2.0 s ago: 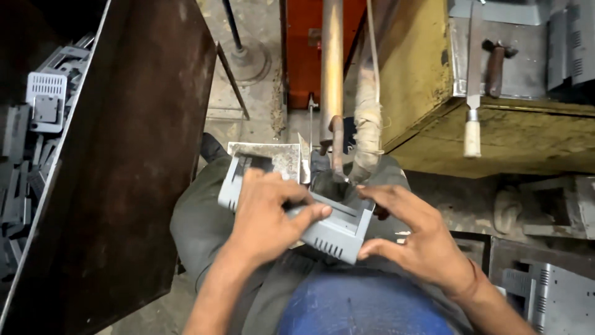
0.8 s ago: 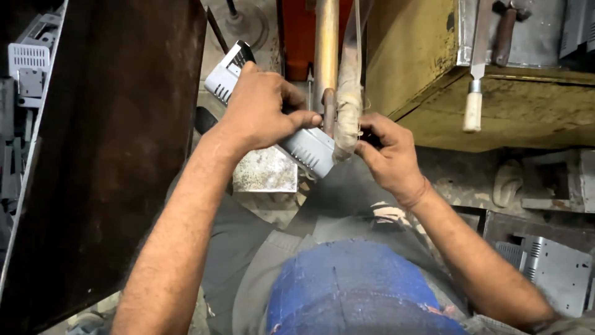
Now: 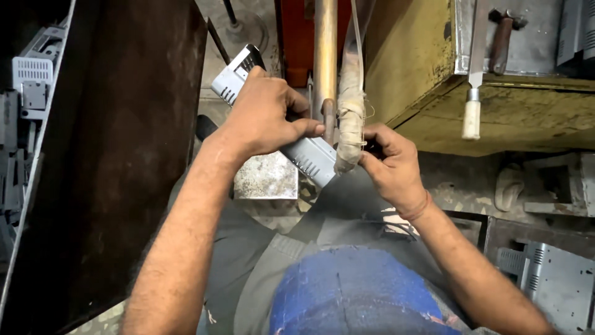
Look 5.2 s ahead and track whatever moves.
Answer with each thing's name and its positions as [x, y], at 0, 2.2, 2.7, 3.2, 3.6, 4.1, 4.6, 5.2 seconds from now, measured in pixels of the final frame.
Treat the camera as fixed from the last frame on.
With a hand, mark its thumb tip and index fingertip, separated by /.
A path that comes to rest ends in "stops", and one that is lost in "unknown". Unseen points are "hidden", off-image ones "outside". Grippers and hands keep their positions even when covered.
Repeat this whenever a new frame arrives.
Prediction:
grey vented metal casing with keyhole slots: hidden hidden hidden [569, 43] [370, 121] [387, 135] stops
small grey slotted end plate: hidden hidden hidden hidden [220, 276] [325, 194] [324, 184] [319, 191]
right hand: [349, 151]/[351, 140] outside unknown

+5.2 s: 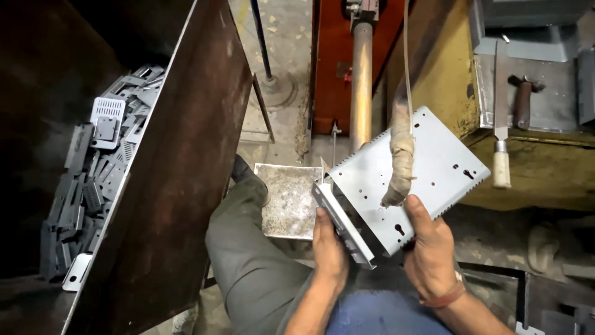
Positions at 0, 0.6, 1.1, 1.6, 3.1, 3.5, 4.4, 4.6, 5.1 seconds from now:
grey vented metal casing with keyhole slots: [407, 179] [406, 185] [404, 184] [403, 183] [384, 176] [382, 177] [383, 169] [395, 170] [394, 167]
small grey slotted end plate: [343, 223] [350, 219] [344, 220] [341, 219] [335, 227] [331, 227] [330, 228] [337, 217] [341, 221]
left hand: [317, 214]/[332, 201] [324, 203]/[345, 191] [317, 203]/[341, 190] [313, 195]/[337, 184] [310, 219]/[317, 208] [308, 221]/[310, 209] [303, 206]/[319, 201] [310, 194]/[333, 196] [318, 190]/[338, 191]
right hand: [416, 203]/[404, 198] [406, 209]/[398, 203] [404, 212]/[399, 202] [396, 215]/[391, 206] [403, 198]/[388, 193] [403, 195]/[387, 196] [402, 182]/[394, 194] [407, 183]/[400, 191] [403, 188]/[403, 189]

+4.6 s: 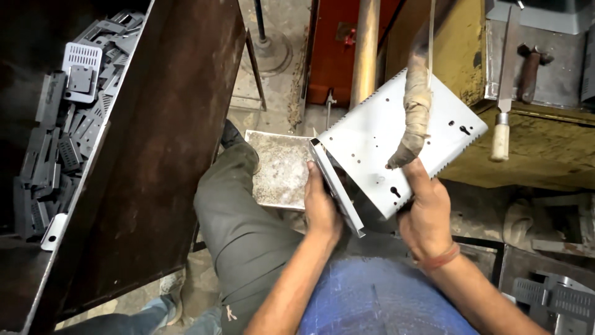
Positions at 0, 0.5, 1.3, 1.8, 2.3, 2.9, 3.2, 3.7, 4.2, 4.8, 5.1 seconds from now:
grey vented metal casing with keyhole slots: [402, 141] [401, 138] [405, 145] [408, 142] [406, 144] [401, 143] [412, 117] [416, 121] [425, 117] stops
small grey slotted end plate: [337, 188] [341, 192] [341, 184] [340, 183] [341, 183] [335, 181] [349, 142] [354, 142] [361, 136] stops
left hand: [310, 162]/[334, 166] [319, 158]/[340, 162] [312, 153]/[343, 159] [310, 150]/[341, 163] [309, 146]/[340, 160] [374, 212]/[299, 156] [387, 166]/[321, 111] [386, 167]/[330, 107] [397, 170]/[335, 101] [390, 161]/[339, 95] [388, 163]/[337, 99]
right hand: [414, 155]/[405, 164] [409, 160]/[407, 162] [398, 168]/[403, 170] [393, 168]/[402, 170] [393, 170]/[399, 174] [403, 165]/[403, 169] [420, 132]/[410, 146] [413, 132]/[410, 152] [418, 128]/[413, 149] [421, 135]/[412, 157] [425, 129]/[412, 149]

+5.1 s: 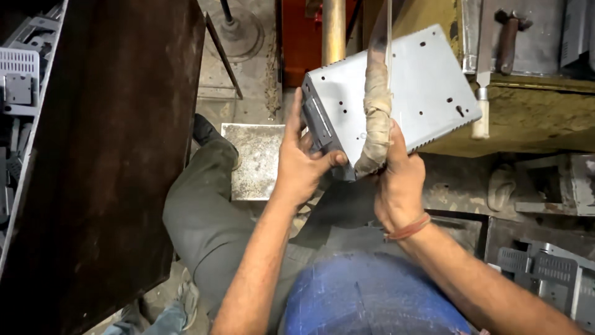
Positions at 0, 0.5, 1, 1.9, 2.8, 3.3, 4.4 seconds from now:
grey vented metal casing with keyhole slots: [390, 100] [394, 96] [398, 96] [373, 99] [396, 93] [388, 100] [384, 90]
small grey slotted end plate: [323, 126] [326, 123] [328, 119] [334, 175] hidden hidden hidden
left hand: [356, 157]/[296, 90] [359, 157]/[303, 92] [361, 157]/[306, 87] [322, 161]/[300, 122] [327, 177]/[331, 140] [333, 181]/[319, 146] [329, 174]/[335, 158]
right hand: [392, 115]/[383, 137] [391, 122]/[379, 136] [394, 128]/[380, 139] [402, 122]/[396, 120] [421, 114]/[422, 85] [415, 118]/[411, 102] [416, 101]/[409, 86]

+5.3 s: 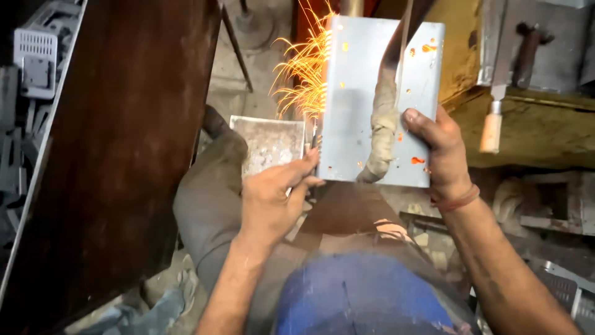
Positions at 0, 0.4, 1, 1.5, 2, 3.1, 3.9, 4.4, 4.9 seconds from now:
grey vented metal casing with keyhole slots: [381, 102] [354, 101] [376, 150] [437, 159] [437, 154] [437, 157] [338, 235] [313, 180] [315, 147]
small grey slotted end plate: hidden [329, 193] [333, 159] [345, 163] [350, 161] [354, 176] [337, 227] [390, 200] [390, 180]
left hand: [324, 181]/[320, 164] [290, 179]/[287, 156] [341, 153]/[328, 116] [367, 195]/[366, 134] [354, 191]/[361, 133] [346, 158]/[358, 125] [262, 237]/[278, 230] [350, 183]/[329, 182] [360, 158]/[330, 155]
right hand: [405, 116]/[409, 115] [388, 127]/[387, 121] [354, 181]/[424, 109] [386, 203]/[372, 153] [397, 194]/[373, 149] [410, 189]/[405, 175] [404, 232]/[397, 190] [379, 232]/[393, 165] [371, 205]/[389, 155]

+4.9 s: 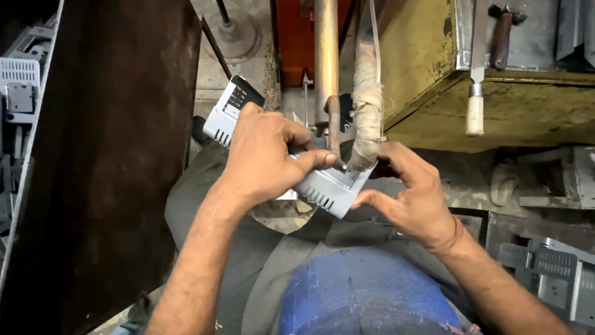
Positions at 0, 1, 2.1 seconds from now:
grey vented metal casing with keyhole slots: [288, 154] [274, 121] [280, 118]
left hand: [333, 160]/[304, 160] [322, 130]/[300, 129] [328, 121]/[309, 123]
right hand: [349, 204]/[361, 153] [348, 173]/[348, 139] [363, 145]/[359, 126]

